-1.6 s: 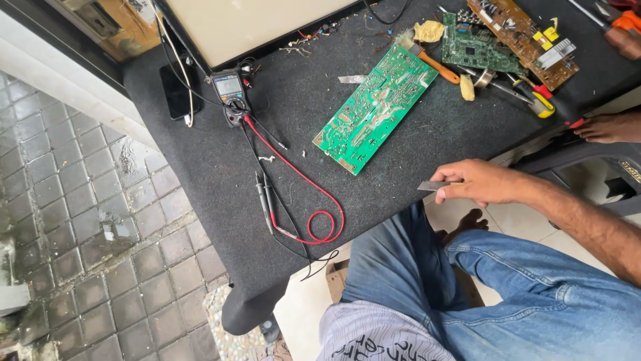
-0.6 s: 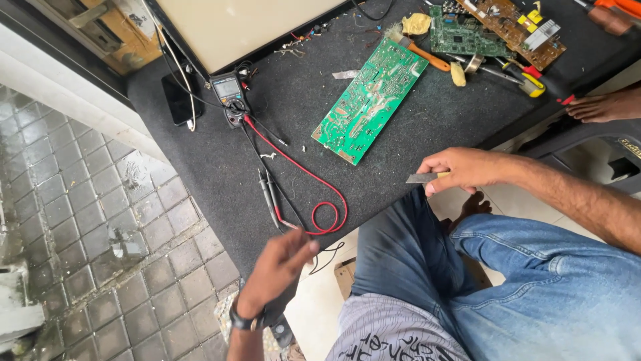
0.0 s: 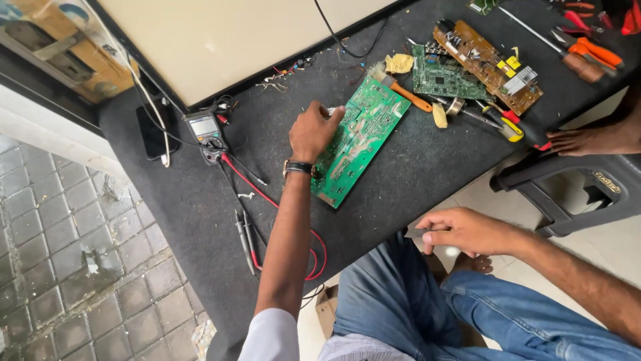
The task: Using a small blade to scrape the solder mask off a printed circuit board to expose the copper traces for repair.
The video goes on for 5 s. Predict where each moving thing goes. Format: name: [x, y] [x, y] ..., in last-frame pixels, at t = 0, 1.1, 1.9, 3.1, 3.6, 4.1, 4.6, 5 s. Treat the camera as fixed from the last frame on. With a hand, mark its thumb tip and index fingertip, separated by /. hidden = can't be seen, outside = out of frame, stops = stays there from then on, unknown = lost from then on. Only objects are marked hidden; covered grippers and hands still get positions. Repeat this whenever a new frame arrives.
small blade with yellow handle: [421, 233] [433, 232] [384, 215] [412, 160] [405, 203] [385, 200] [374, 142] [380, 147]
right hand: [426, 239]/[420, 241] [434, 231]/[428, 239] [392, 219]/[388, 224] [415, 163]/[420, 169] [409, 205]/[408, 207] [391, 202]/[390, 204] [380, 147]/[379, 153] [386, 151]/[386, 157]

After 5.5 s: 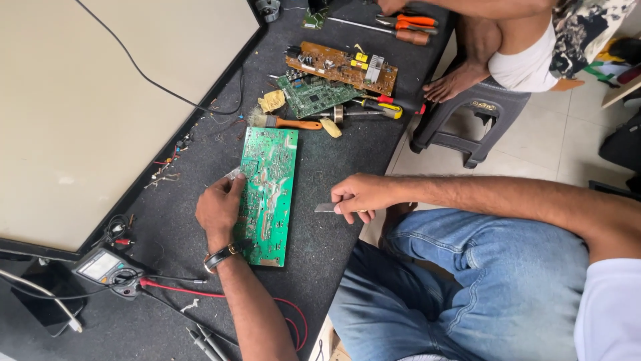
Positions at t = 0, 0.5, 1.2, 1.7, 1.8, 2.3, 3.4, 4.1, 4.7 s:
long green circuit board: [264, 197] [264, 197] [264, 197] [264, 197] [264, 197] [264, 197] [292, 191] stops
small blade with yellow handle: [329, 208] [334, 217] [323, 237] [324, 229] [329, 234] [336, 233] [337, 224] [332, 207] [329, 201]
left hand: [242, 174]/[241, 194] [244, 173]/[241, 194] [242, 172]/[241, 194] [243, 171]/[239, 192] [244, 171]/[239, 192] [243, 175]/[240, 193] [263, 173]/[256, 188] [259, 172]/[254, 190] [249, 167]/[258, 183]
right hand: [339, 210]/[341, 211] [345, 217]/[346, 220] [333, 237]/[334, 240] [331, 232]/[332, 234] [334, 238]/[336, 241] [345, 230]/[350, 237] [343, 225]/[348, 230] [329, 209]/[335, 215] [324, 202]/[332, 203]

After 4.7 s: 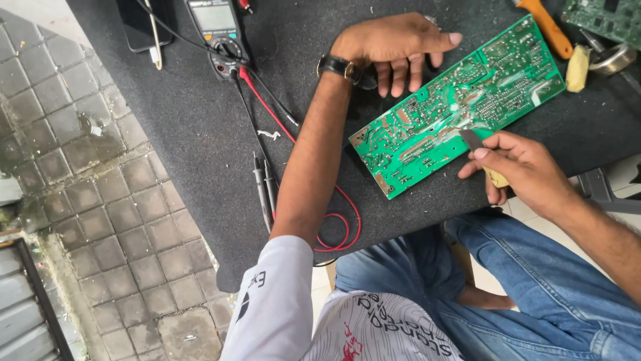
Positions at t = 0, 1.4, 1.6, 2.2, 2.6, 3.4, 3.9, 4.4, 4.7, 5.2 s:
long green circuit board: [457, 106] [453, 102] [453, 98] [449, 101] [447, 102] [443, 103] [442, 104] [443, 102] stops
small blade with yellow handle: [482, 154] [488, 128] [490, 128] [495, 120] [489, 126] [496, 116] [493, 117] [496, 119] [481, 128] [481, 131]
left hand: [465, 37]/[440, 63] [481, 47]/[473, 26] [482, 45]/[474, 24] [482, 46]/[476, 25] [481, 47]/[476, 23] [475, 41]/[470, 20] stops
right hand: [477, 150]/[482, 159] [494, 139]/[506, 138] [496, 138]/[510, 138] [495, 136]/[509, 136] [500, 133]/[506, 135] [500, 129]/[505, 132] [497, 131]/[501, 133] [496, 135]/[504, 140] [487, 141]/[491, 145] [488, 141]/[489, 141]

